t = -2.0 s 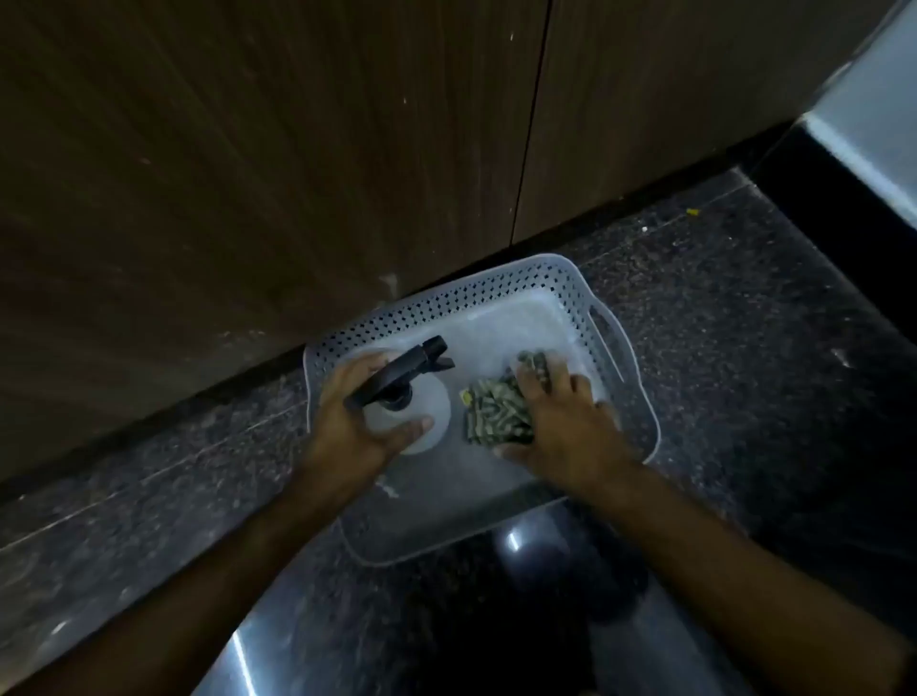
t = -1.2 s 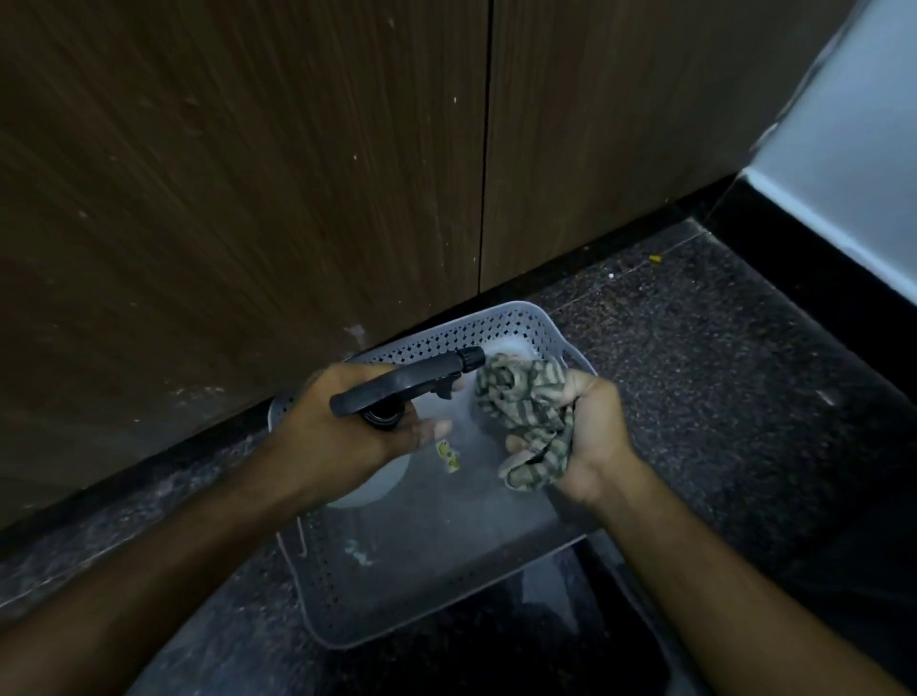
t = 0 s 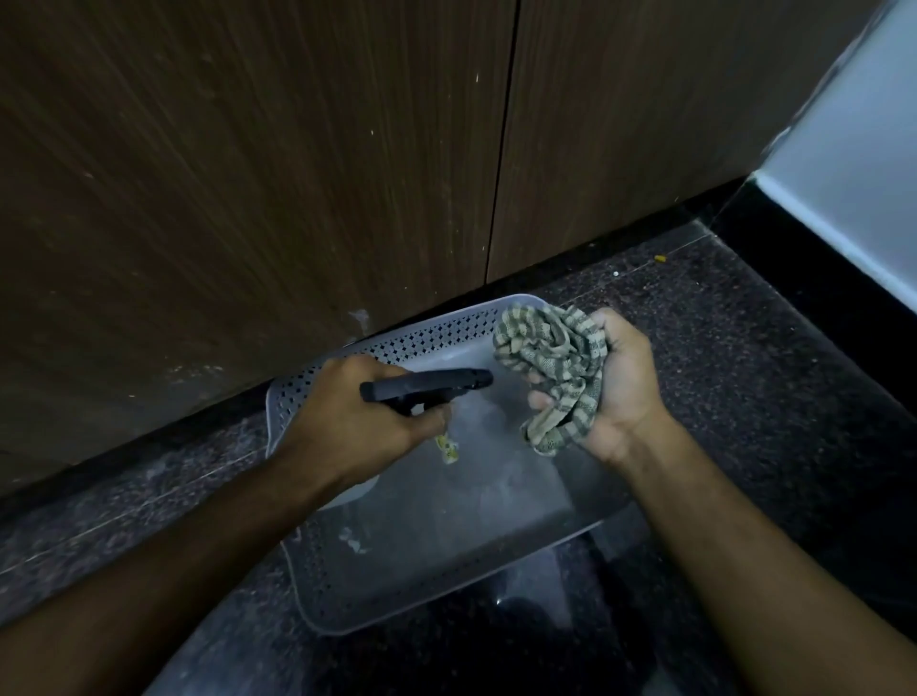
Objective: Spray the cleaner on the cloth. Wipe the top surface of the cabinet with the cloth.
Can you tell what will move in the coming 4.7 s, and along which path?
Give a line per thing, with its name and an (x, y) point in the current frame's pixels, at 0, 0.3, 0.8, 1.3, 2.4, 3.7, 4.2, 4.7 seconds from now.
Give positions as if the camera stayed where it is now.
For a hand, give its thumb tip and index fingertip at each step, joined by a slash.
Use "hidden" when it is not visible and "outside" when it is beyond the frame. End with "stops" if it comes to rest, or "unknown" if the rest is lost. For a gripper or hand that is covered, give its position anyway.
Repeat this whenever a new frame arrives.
white spray bottle with black trigger: (378, 423) (380, 421) (366, 410) (358, 407) (328, 399) (384, 404) stops
green checked cloth: (556, 370) (563, 359) (551, 370) (541, 371) (543, 364) (540, 374) (599, 320) hidden
left hand: (453, 400)/(429, 424) (458, 398)/(441, 410) (446, 390)/(412, 405) (443, 377)/(412, 400) (398, 358)/(373, 375) (430, 359)/(428, 382) unknown
right hand: (567, 326)/(533, 334) (575, 310)/(540, 321) (561, 323)/(528, 330) (550, 323)/(528, 335) (555, 314)/(528, 328) (552, 323)/(527, 337) (604, 233)/(604, 262) unknown

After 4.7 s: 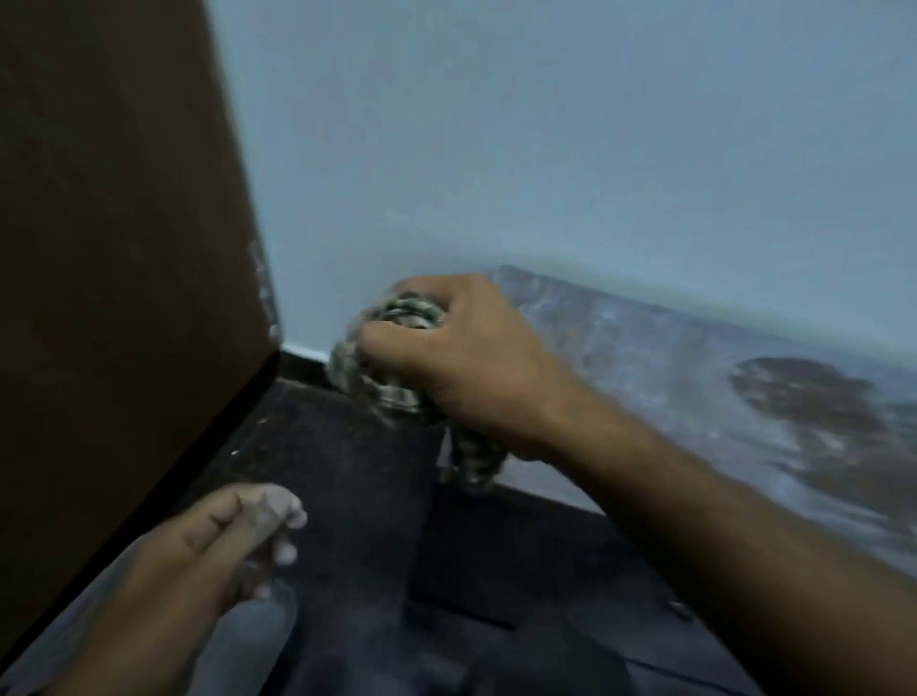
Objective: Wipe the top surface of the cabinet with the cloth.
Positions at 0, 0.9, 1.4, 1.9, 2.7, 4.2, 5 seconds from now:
green checked cloth: (401, 370) (662, 480) (649, 503) (652, 483) (640, 467) (561, 459) (558, 447)
left hand: (282, 505)/(296, 492) (549, 465)/(524, 425) (643, 426)/(636, 407) (595, 457)/(601, 431) (541, 480)/(546, 444) (469, 435)/(439, 393) (415, 417)/(421, 400)
right hand: (348, 346)/(366, 354) (641, 485)/(641, 453) (636, 506)/(638, 469) (655, 492)/(653, 456) (640, 467)/(640, 434) (553, 468)/(543, 442) (561, 467)/(558, 436)

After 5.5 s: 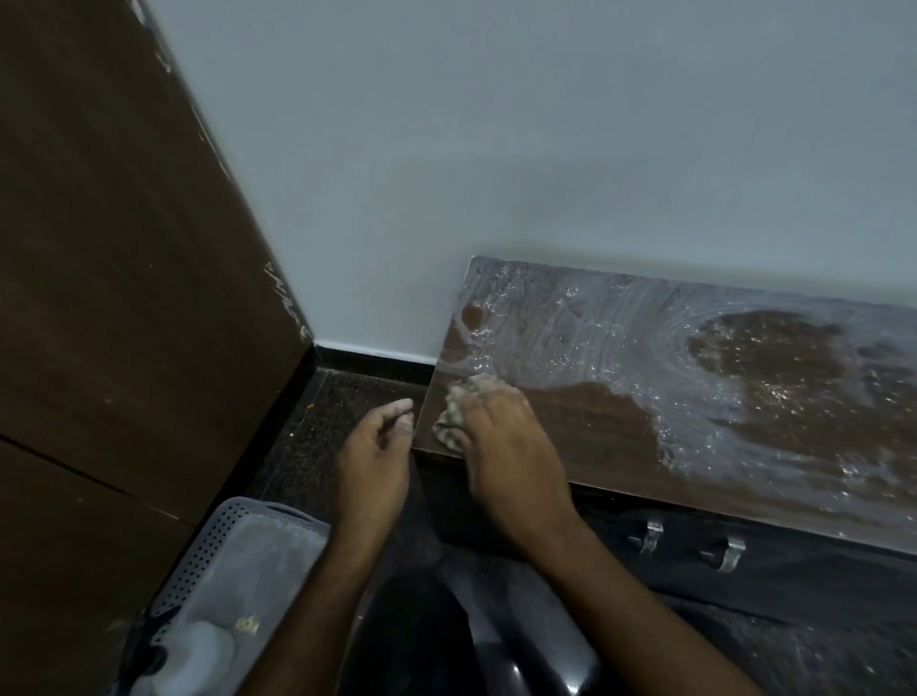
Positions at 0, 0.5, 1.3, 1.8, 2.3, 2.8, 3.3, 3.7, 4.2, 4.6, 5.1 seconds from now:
green checked cloth: (460, 415) (592, 435) (644, 416) (621, 454) (645, 479) (589, 444) (564, 411) (537, 422) (477, 446) (501, 455) (501, 428)
left hand: (404, 417)/(411, 398) (504, 447)/(520, 430) (561, 444)/(563, 418) (565, 444)/(567, 417) (563, 450)/(564, 414) (560, 445)/(560, 404) (509, 424)/(516, 370) (453, 420)/(473, 395) (436, 415)/(452, 386) (413, 414)/(426, 390) (451, 415)/(456, 391)
right hand: (460, 436)/(460, 394) (595, 452)/(594, 415) (650, 423)/(651, 390) (629, 471)/(620, 435) (661, 495)/(648, 453) (596, 453)/(587, 417) (571, 416)/(568, 382) (541, 428)/(537, 393) (479, 457)/(472, 421) (514, 477)/(501, 434) (507, 443)/(498, 404)

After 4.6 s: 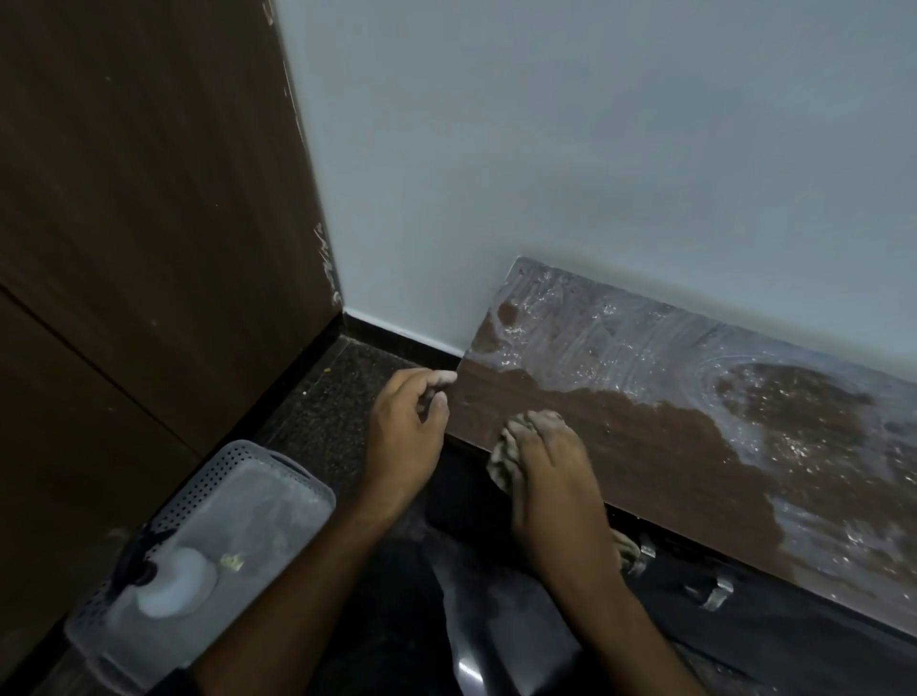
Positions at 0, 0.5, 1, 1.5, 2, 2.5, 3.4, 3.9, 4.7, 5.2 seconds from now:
green checked cloth: (513, 452) (519, 426) (537, 428) (613, 468) (688, 493) (466, 388) (461, 382) (467, 378) (499, 315) (518, 300)
left hand: (438, 395)/(455, 374) (474, 403)/(484, 381) (527, 416)/(539, 398) (578, 443)/(594, 427) (546, 431)/(563, 412) (437, 393)/(455, 374) (442, 364)/(451, 345) (451, 341)/(460, 323) (484, 299)/(488, 281) (492, 305)/(498, 281)
right hand: (522, 475)/(518, 432) (522, 441)/(521, 402) (533, 447)/(530, 415) (617, 486)/(611, 451) (686, 504)/(693, 470) (456, 415)/(468, 383) (460, 367)/(464, 338) (464, 350)/(472, 324) (494, 285)/(496, 269) (518, 271)/(521, 260)

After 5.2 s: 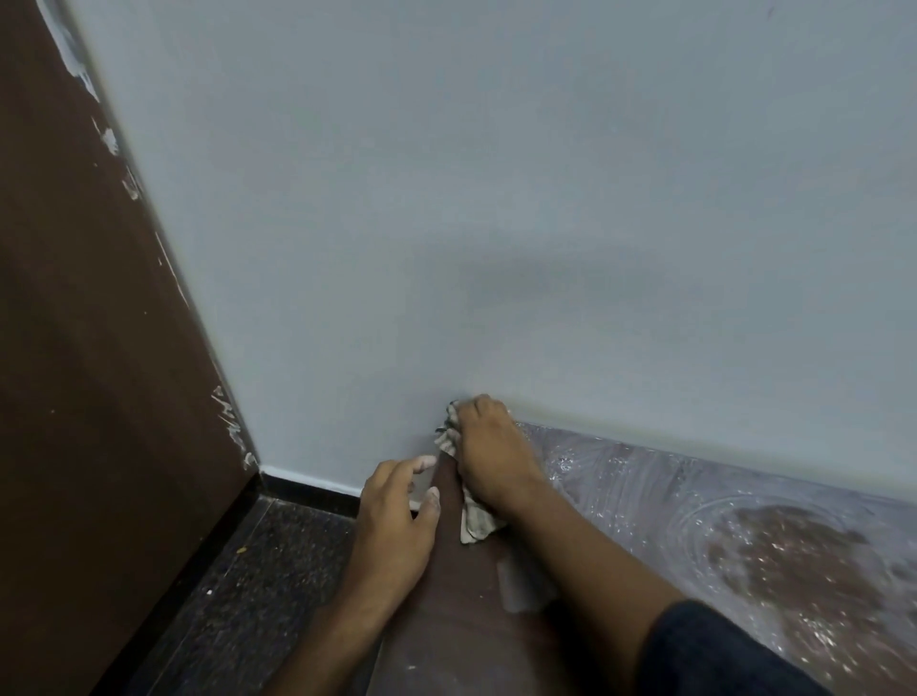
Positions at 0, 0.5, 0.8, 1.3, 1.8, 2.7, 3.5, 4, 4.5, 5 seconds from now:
green checked cloth: (461, 462) (457, 470) (469, 466) (466, 625) (591, 609) (641, 576) (608, 562) (578, 566) (553, 597) (553, 517)
left hand: (430, 489)/(434, 457) (426, 466)/(427, 445) (432, 468)/(429, 444) (430, 483)/(431, 470) (504, 549)/(512, 530) (553, 554)/(557, 532) (538, 543)/(544, 521) (519, 542)/(528, 515) (507, 533)/(521, 509) (493, 491)/(504, 470)
right hand: (457, 430)/(458, 413) (445, 440)/(443, 419) (464, 441)/(466, 427) (468, 633)/(450, 572) (591, 595)/(583, 544) (657, 547)/(647, 516) (618, 533)/(606, 499) (588, 538)/(571, 505) (534, 615)/(524, 566) (550, 488)/(541, 467)

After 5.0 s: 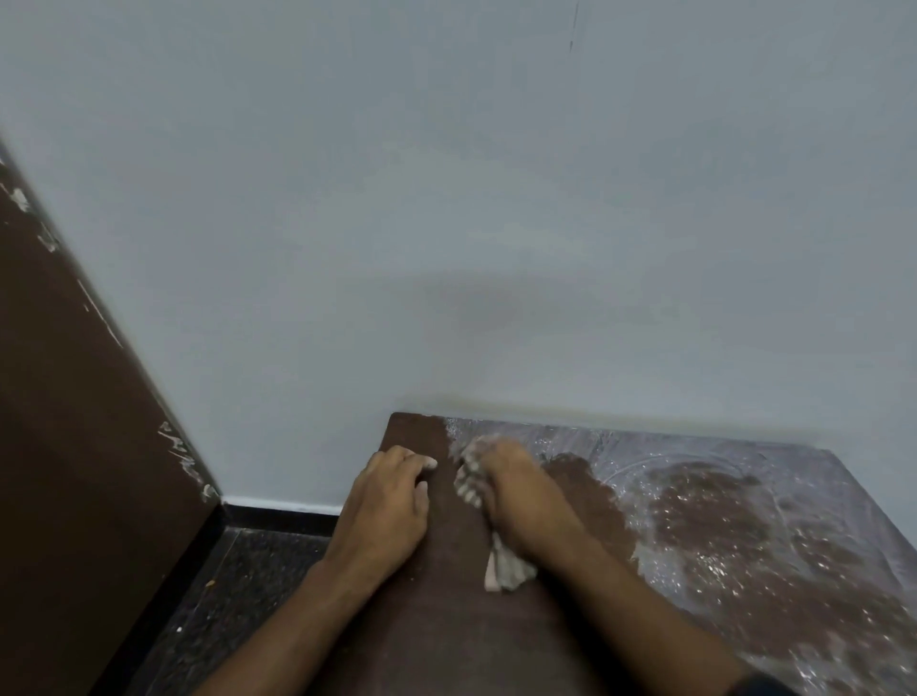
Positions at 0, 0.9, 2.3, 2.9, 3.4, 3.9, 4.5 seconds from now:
green checked cloth: (483, 499) (548, 484) (525, 478) (449, 475) (420, 463) (382, 509) (468, 467)
left hand: (422, 483)/(432, 462) (445, 472)/(452, 450) (446, 459)/(447, 430) (374, 449)/(382, 428) (349, 440)/(356, 429) (341, 459)/(349, 446) (355, 489)/(353, 465)
right hand: (477, 473)/(471, 455) (546, 457)/(543, 439) (535, 453)/(537, 432) (452, 448)/(450, 431) (414, 438)/(414, 412) (382, 499)/(372, 464) (469, 447)/(471, 425)

